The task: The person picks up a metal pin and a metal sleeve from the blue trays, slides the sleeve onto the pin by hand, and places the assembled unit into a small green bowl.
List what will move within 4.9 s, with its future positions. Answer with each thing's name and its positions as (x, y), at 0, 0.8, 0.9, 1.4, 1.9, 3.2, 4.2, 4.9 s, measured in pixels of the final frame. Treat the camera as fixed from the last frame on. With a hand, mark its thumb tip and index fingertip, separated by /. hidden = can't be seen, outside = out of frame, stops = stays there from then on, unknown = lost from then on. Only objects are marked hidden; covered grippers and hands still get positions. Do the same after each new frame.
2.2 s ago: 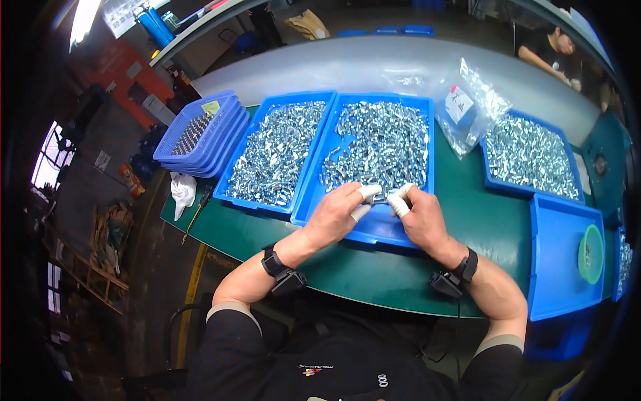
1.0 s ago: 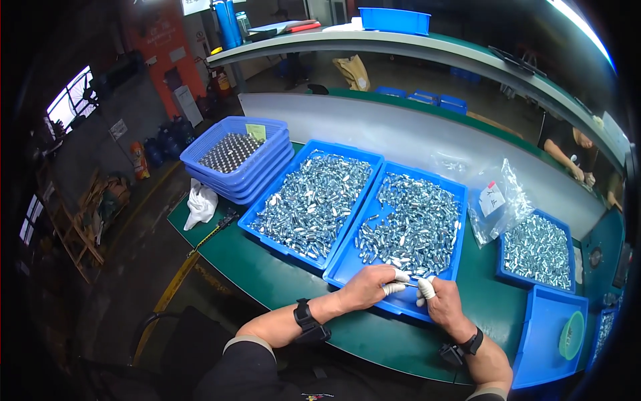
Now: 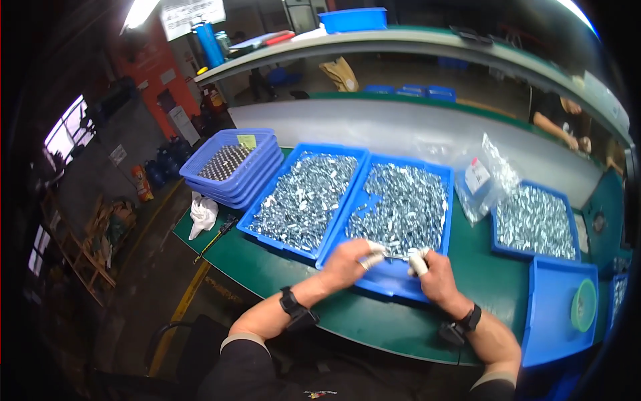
small silver metal sleeve: hidden (360, 240) (359, 239) (373, 247) (383, 256) (382, 249) hidden hidden
small silver metal sleeve: hidden hidden hidden hidden hidden hidden (368, 240) (389, 253)
left hand: (379, 257)/(381, 247) (354, 246)/(356, 237) (352, 245)/(352, 237) (374, 254)/(364, 250) (384, 264)/(378, 255) (374, 254)/(375, 246) (362, 245)/(367, 236) (383, 255)/(385, 247)

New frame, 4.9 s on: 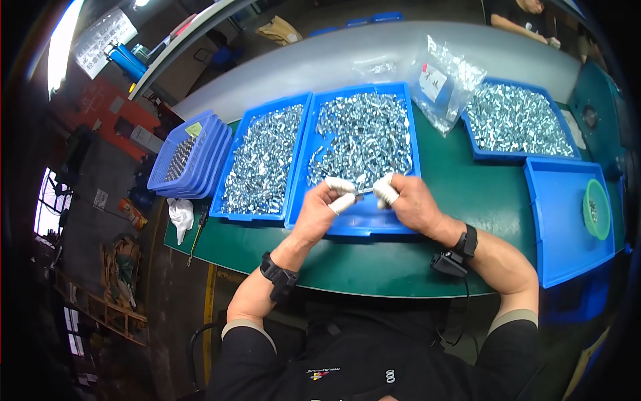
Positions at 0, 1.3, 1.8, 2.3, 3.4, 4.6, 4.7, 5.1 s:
small silver metal sleeve: hidden hidden (330, 190) (345, 189) (364, 198) hidden hidden hidden
small silver metal sleeve: hidden hidden hidden hidden hidden (319, 188) (328, 191) (346, 195)
left hand: (352, 198)/(352, 189) (312, 196)/(309, 187) (328, 190)/(329, 186) (338, 188)/(339, 181) (361, 205)/(361, 196) (313, 194)/(316, 185) (322, 198)/(322, 189) (343, 202)/(342, 193)

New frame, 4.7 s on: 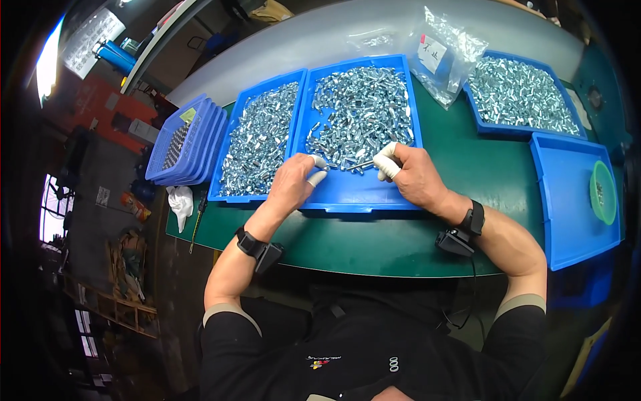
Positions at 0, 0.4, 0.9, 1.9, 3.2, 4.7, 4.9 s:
small silver metal sleeve: (327, 167) (346, 170) (363, 168) hidden hidden hidden hidden
left hand: (322, 174)/(321, 165) (343, 178)/(342, 169) (360, 175)/(358, 166) (328, 166)/(325, 158) (349, 172)/(349, 161) (300, 139)/(304, 123) (306, 136)/(311, 128)

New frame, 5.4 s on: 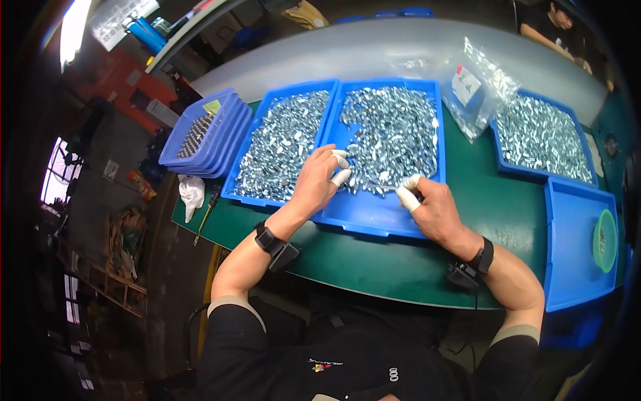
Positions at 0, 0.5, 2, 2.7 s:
small silver metal sleeve: (350, 167) (368, 187) hidden hidden
left hand: (347, 174)/(343, 169) (364, 193)/(364, 183) (305, 165)/(305, 146) (345, 191)/(345, 180)

